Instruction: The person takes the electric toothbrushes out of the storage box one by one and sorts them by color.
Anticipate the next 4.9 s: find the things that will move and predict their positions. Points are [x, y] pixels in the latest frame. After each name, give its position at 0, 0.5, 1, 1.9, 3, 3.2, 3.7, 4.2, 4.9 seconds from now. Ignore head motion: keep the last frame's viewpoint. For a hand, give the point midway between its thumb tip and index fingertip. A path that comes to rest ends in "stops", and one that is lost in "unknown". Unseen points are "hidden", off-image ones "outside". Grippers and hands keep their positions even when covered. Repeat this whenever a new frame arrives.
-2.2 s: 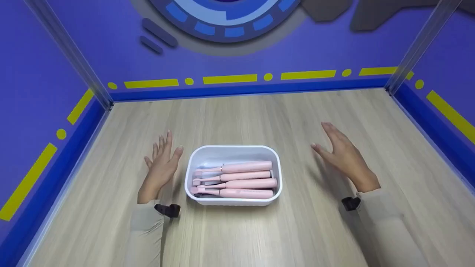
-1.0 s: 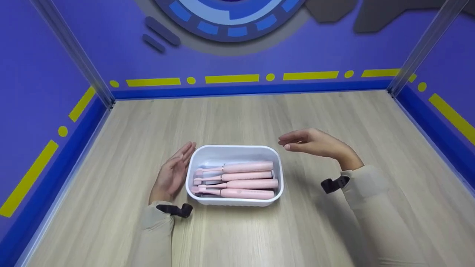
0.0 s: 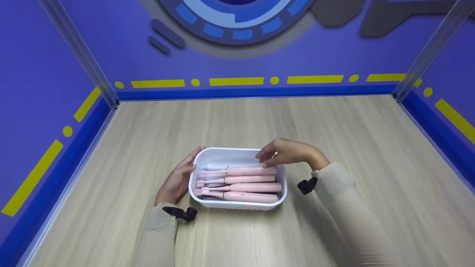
pink electric toothbrush: [242, 171] [242, 171] [242, 171] [242, 171] [241, 172] [241, 173] [242, 171] [242, 164] [242, 154]
right hand: [263, 166] [258, 169] [256, 173] [258, 174] [264, 174] [264, 174] [262, 174] [260, 170] [259, 163]

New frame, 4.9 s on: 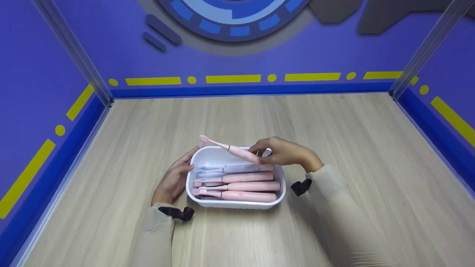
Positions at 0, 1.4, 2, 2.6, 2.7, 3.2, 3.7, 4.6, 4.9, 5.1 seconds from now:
pink electric toothbrush: [240, 153] [261, 123] [275, 116] [281, 115] [283, 116] [284, 116] [284, 117] [287, 119] stops
right hand: [257, 161] [268, 138] [279, 131] [284, 129] [284, 129] [287, 129] [286, 129] [289, 132] stops

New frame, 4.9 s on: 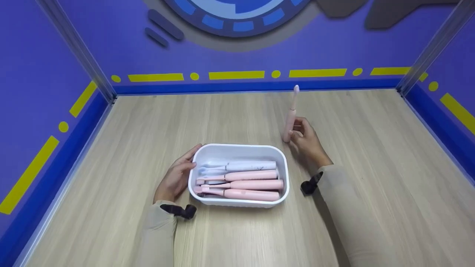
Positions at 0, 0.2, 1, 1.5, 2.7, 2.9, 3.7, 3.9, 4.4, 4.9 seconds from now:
right hand: [293, 130] [293, 130] [293, 131] [293, 130] [306, 117] [308, 116] [290, 125] [283, 127] [267, 136] [252, 148]

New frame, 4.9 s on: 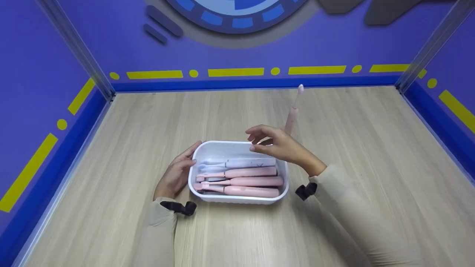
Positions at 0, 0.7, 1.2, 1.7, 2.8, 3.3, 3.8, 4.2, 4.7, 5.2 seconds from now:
right hand: [252, 145] [245, 162] [246, 173] [247, 176] [243, 177] [238, 176] [234, 178] [235, 178] [238, 176] [240, 175]

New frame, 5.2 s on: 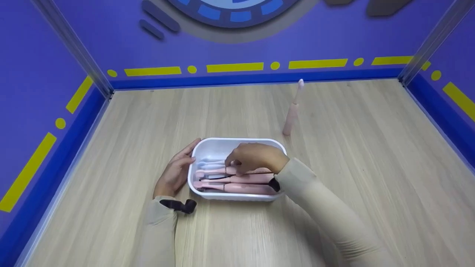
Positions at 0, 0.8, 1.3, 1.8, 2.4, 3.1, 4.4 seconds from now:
pink electric toothbrush: [240, 170] [242, 170] [244, 164] [247, 161] [251, 154] [259, 146] [279, 122]
right hand: [240, 172] [244, 175] [244, 169] [245, 164] [250, 157] [259, 149] [282, 125]

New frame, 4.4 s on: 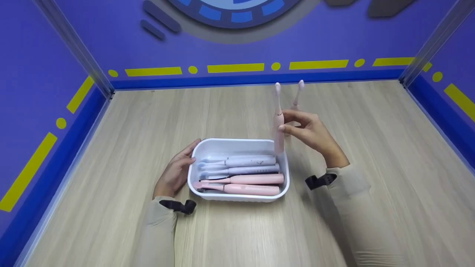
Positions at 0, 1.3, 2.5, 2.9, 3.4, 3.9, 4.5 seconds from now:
pink electric toothbrush: [279, 123] [300, 112] stops
right hand: [282, 126] [304, 114] stops

